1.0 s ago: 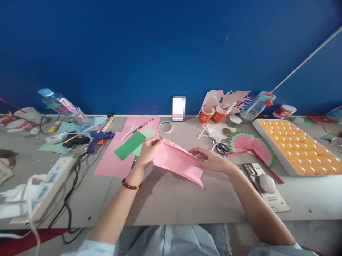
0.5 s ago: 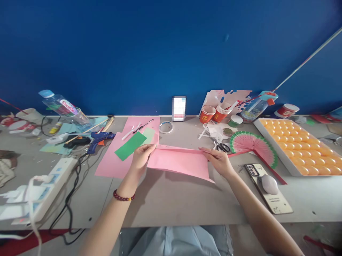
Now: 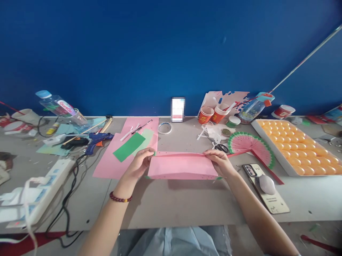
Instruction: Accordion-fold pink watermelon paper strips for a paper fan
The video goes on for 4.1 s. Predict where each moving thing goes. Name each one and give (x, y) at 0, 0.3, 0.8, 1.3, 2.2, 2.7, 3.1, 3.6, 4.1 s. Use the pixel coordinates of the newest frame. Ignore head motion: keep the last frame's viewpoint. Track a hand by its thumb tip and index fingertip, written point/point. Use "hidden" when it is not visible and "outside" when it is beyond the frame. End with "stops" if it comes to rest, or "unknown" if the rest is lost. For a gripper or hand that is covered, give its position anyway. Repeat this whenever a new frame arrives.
pink paper sheet with green edges: (182, 166) (181, 196) (177, 190) (177, 193) (181, 201) (182, 200) (180, 199) (178, 198) (174, 199)
right hand: (207, 156)/(206, 154) (202, 162)/(200, 163) (192, 156)/(190, 159) (191, 159)/(191, 168) (189, 163)/(189, 165) (189, 162)/(189, 164) (191, 165)/(192, 167) (190, 166)/(190, 166) (188, 166)/(187, 165)

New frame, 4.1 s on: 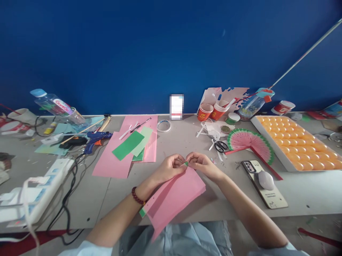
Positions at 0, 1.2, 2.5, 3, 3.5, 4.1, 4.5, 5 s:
pink paper sheet with green edges: (174, 196) (171, 195) (174, 195) (174, 197) (172, 194) (174, 195) (181, 173) (186, 160)
left hand: (189, 166)/(184, 164) (184, 168)/(184, 166) (186, 163)/(182, 166) (187, 162)/(181, 166) (187, 165)/(181, 165) (185, 171)/(183, 165) (181, 169)/(182, 160) (169, 151)/(172, 150)
right hand: (187, 163)/(186, 162) (188, 166)/(185, 165) (187, 163)/(187, 165) (186, 165)/(186, 168) (186, 163)/(185, 162) (190, 166)/(186, 164) (198, 154)/(196, 152) (205, 145)/(205, 146)

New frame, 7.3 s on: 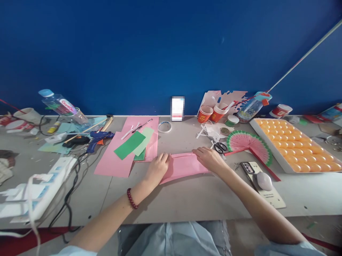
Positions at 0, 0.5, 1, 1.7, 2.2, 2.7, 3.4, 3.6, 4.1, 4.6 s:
left hand: (164, 160)/(170, 156) (161, 163)/(168, 159) (171, 164)/(173, 155) (177, 168)/(177, 156) (175, 169)/(177, 155) (174, 169)/(176, 155) (166, 158)/(170, 158) (165, 158)/(168, 158) (161, 160)/(167, 161) (160, 166)/(165, 169)
right hand: (198, 154)/(193, 153) (198, 159)/(191, 153) (193, 163)/(187, 154) (186, 162)/(182, 154) (188, 162)/(183, 154) (197, 161)/(193, 153) (200, 153)/(195, 154) (200, 153)/(195, 153) (198, 153)/(196, 155) (201, 158)/(197, 158)

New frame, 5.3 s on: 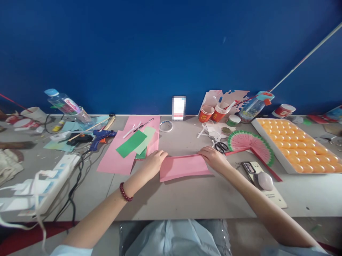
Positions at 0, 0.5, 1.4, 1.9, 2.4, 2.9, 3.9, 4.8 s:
left hand: (157, 160)/(167, 159) (159, 164)/(164, 165) (172, 164)/(180, 162) (178, 170)/(185, 159) (177, 170)/(184, 158) (174, 173)/(172, 155) (167, 160)/(171, 159) (165, 159)/(173, 159)
right hand: (203, 153)/(197, 155) (204, 159)/(197, 156) (203, 161)/(195, 159) (183, 166)/(181, 155) (199, 170)/(196, 155) (199, 170)/(196, 156) (199, 158)/(196, 157) (198, 155)/(196, 156)

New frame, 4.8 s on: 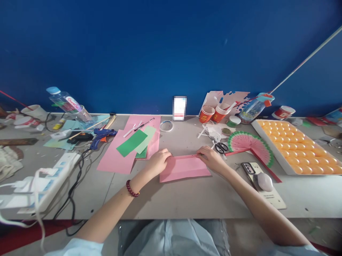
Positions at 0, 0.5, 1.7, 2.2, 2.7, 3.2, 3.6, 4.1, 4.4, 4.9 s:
left hand: (165, 158)/(173, 159) (164, 159)/(168, 163) (165, 172)/(171, 163) (179, 173)/(177, 160) stops
right hand: (198, 155)/(196, 156) (199, 156)/(197, 158) (205, 165)/(195, 159) (197, 166)/(195, 160) (186, 167)/(185, 156) (185, 167)/(181, 157) (196, 163)/(192, 156) (200, 166)/(196, 158) (199, 168)/(196, 158) (189, 168)/(186, 157)

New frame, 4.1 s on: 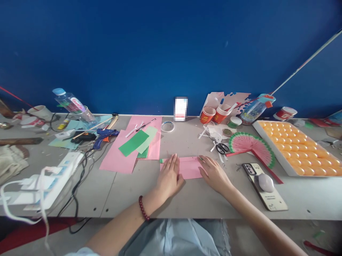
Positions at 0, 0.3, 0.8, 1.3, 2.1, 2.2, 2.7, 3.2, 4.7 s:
pink paper sheet with green edges: (186, 169) (186, 168) (185, 168) (184, 169) (184, 168) (185, 168) (184, 168) (184, 162) (185, 162)
left hand: (178, 174)/(180, 159) (179, 174)/(179, 158) (180, 175)/(180, 158) (183, 176)/(181, 158) (182, 174)/(181, 159) (181, 172)/(181, 159) (170, 163)/(177, 159) (169, 155)/(175, 156) (171, 153)/(173, 153)
right hand: (201, 167)/(197, 158) (200, 169)/(197, 158) (190, 168)/(187, 157) (190, 168)/(186, 158) (191, 168)/(187, 158) (193, 167)/(189, 159) (196, 161)/(191, 160) (195, 154)/(193, 154) (201, 152)/(198, 152)

